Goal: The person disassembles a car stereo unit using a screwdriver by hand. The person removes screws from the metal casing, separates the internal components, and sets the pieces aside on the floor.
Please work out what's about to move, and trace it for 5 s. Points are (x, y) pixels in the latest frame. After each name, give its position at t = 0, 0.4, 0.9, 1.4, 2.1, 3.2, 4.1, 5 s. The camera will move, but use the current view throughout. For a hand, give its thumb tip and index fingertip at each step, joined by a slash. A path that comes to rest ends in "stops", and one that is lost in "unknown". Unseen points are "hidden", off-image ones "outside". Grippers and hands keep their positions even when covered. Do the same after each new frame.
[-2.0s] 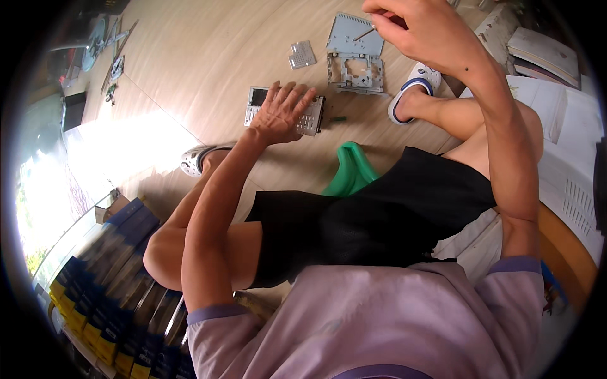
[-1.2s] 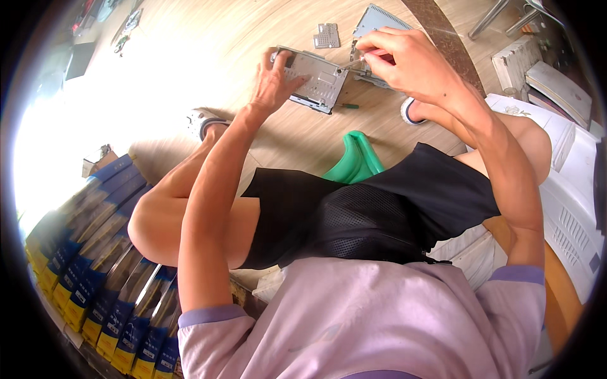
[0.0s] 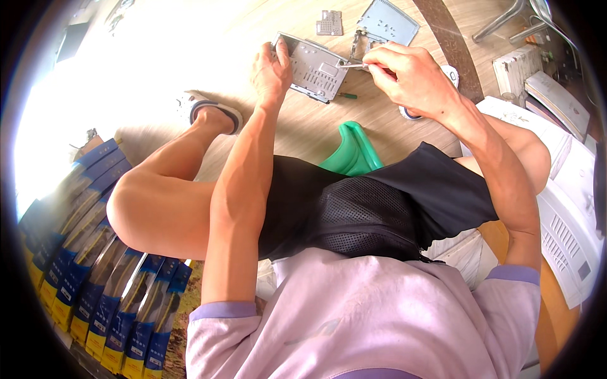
right hand: (375, 68)/(368, 60) (376, 67)/(369, 60) (376, 67)/(374, 64) (378, 57)/(374, 54) (379, 56)/(377, 53) (373, 61)/(373, 58) (373, 50)/(371, 47) (371, 56)/(370, 52)

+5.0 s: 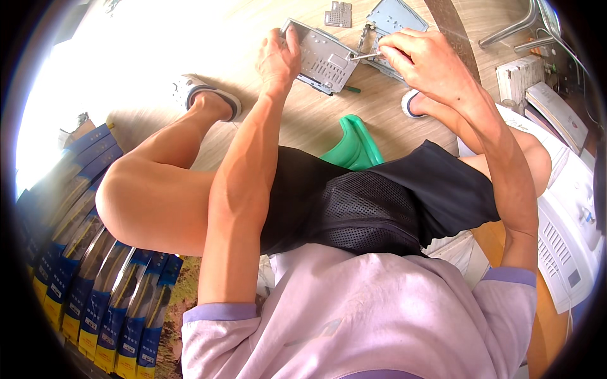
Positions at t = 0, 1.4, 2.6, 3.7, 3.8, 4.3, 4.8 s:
red-handled screwdriver: (382, 54) (378, 50) (369, 62) (368, 54) (368, 52) (367, 39) (358, 44)
metal car stereo unit: (320, 57) (321, 58) (317, 61) (319, 59) (315, 58) (308, 59) (307, 56)
left hand: (293, 29)/(282, 35) (294, 29)/(282, 34) (291, 34)/(277, 29) (308, 48)/(308, 30) (316, 54)/(322, 38) (349, 66)/(341, 57) (351, 65)/(343, 59)
right hand: (387, 51)/(385, 47) (376, 40)/(377, 28) (376, 60)/(365, 45) (375, 46)/(363, 34) (375, 42)/(363, 30) (379, 45)/(365, 35) (371, 50)/(360, 36)

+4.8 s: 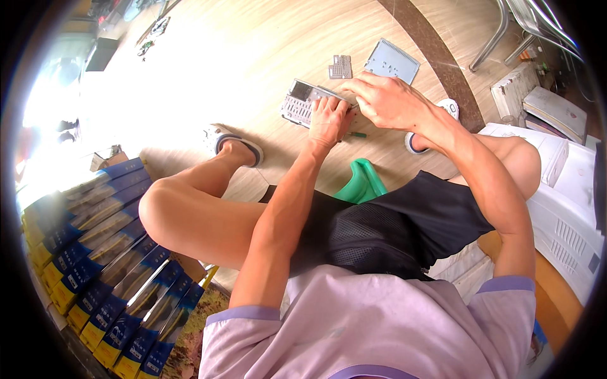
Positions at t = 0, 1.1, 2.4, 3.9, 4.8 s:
right hand: (360, 98)/(350, 87) (361, 101)/(351, 95) (357, 112)/(353, 104) (354, 110)/(349, 104) (355, 105)/(346, 98)

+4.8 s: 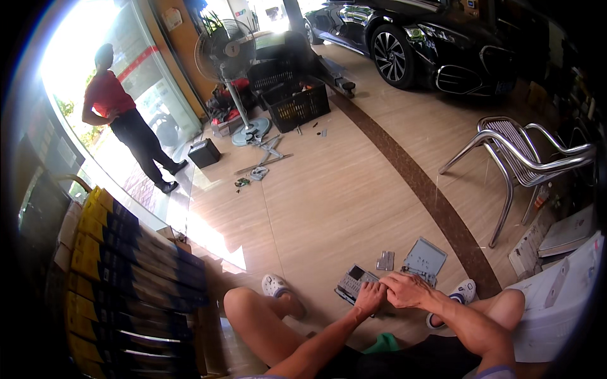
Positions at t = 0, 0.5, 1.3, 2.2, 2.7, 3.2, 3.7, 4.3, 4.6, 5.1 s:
red-handled screwdriver: hidden hidden (389, 288) (389, 287) (387, 286) (387, 286) (388, 286) (396, 278) (400, 274) (407, 267)
right hand: (389, 288)/(383, 282) (390, 289)/(386, 283) (392, 287)/(388, 281) (391, 286)/(388, 282) (390, 287)/(387, 282) (390, 287)/(387, 281) (392, 289)/(388, 282) (392, 288)/(387, 282) (392, 290)/(388, 284) (410, 266)/(408, 262)

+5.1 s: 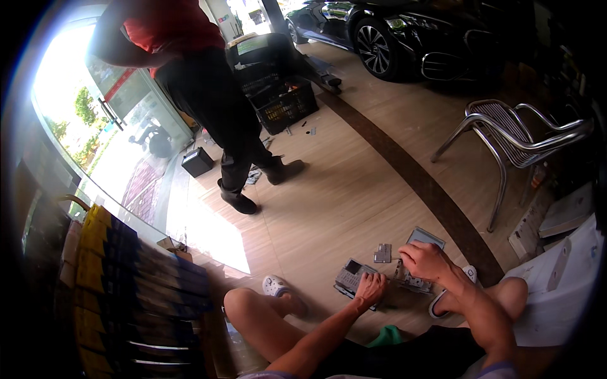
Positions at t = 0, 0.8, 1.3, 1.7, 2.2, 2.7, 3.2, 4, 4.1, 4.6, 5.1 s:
left hand: (384, 283)/(380, 280) (384, 285)/(380, 280) (381, 280)/(376, 278) (379, 281)/(374, 281) (381, 282)/(375, 281) (381, 281)/(376, 279) (379, 280)/(371, 279) (380, 284)/(373, 283) (381, 285)/(373, 283) (382, 281)/(372, 281) (368, 279)/(364, 278)
right hand: (404, 257)/(402, 253) (425, 238)/(423, 234) (422, 237)/(421, 233) (422, 235)/(422, 233) (431, 226)/(434, 230) (436, 226)/(435, 222) (443, 225)/(444, 225) (437, 233)/(438, 230) (437, 233)/(438, 230) (433, 232)/(431, 229) (442, 229)/(444, 226)

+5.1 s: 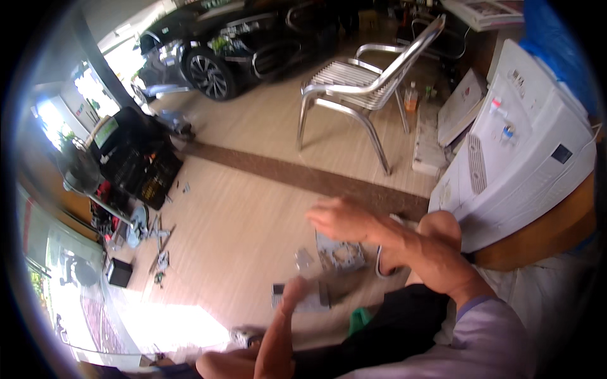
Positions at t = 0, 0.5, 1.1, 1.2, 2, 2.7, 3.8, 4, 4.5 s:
red-handled screwdriver: hidden (360, 174) (377, 172) (375, 171) (298, 255) (294, 273) stops
left hand: (307, 287)/(303, 288) (305, 239)/(309, 246) (317, 235)/(317, 243) (317, 235)/(318, 242) (260, 278)/(258, 277) (297, 292)/(273, 286) stops
right hand: (314, 222)/(316, 219) (357, 167)/(352, 160) (383, 177)/(381, 170) (383, 177)/(380, 171) (302, 255)/(294, 251) (294, 271)/(293, 266) (297, 277)/(296, 273) stops

